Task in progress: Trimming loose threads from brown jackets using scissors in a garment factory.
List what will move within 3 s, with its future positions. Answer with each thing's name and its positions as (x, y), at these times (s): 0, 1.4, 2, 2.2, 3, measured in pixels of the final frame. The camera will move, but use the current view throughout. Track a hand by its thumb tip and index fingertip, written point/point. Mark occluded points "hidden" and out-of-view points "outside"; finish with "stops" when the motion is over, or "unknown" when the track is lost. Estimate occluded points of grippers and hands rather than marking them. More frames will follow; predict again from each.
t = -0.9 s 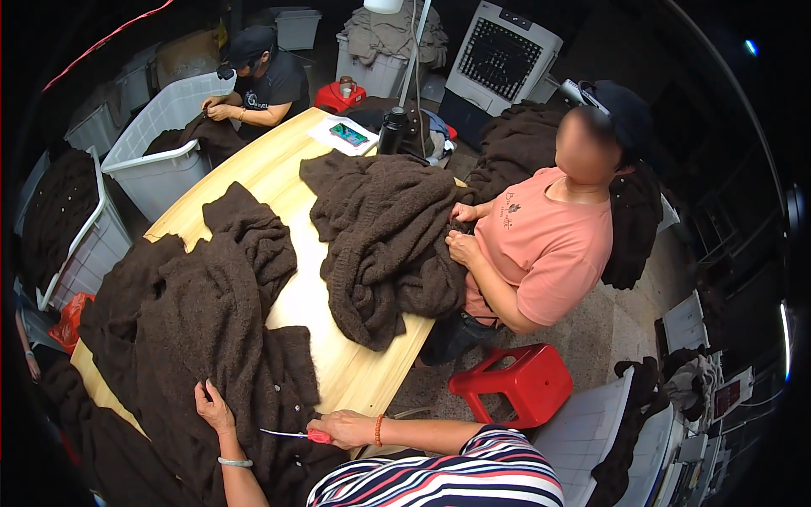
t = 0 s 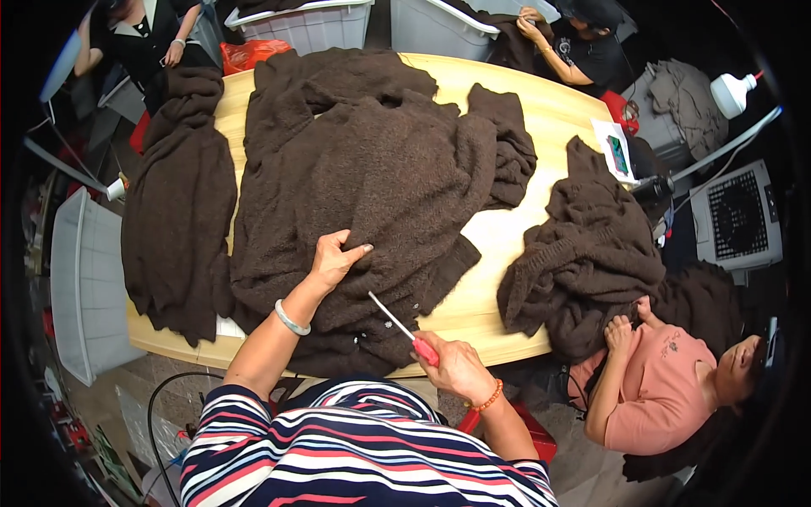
red-handled scissors: (411, 336) (410, 358) (409, 356) (411, 357) (443, 315)
brown knit jacket: (387, 193) (390, 197) (394, 195) (405, 192) (381, 191)
left hand: (368, 247)/(364, 247) (423, 301)/(425, 284) (434, 304)/(443, 290) (415, 258)/(414, 242) (332, 277)/(352, 244)
right hand: (421, 354)/(420, 334) (427, 372)/(418, 353) (425, 373)/(420, 354) (424, 373)/(421, 355) (449, 338)/(455, 321)

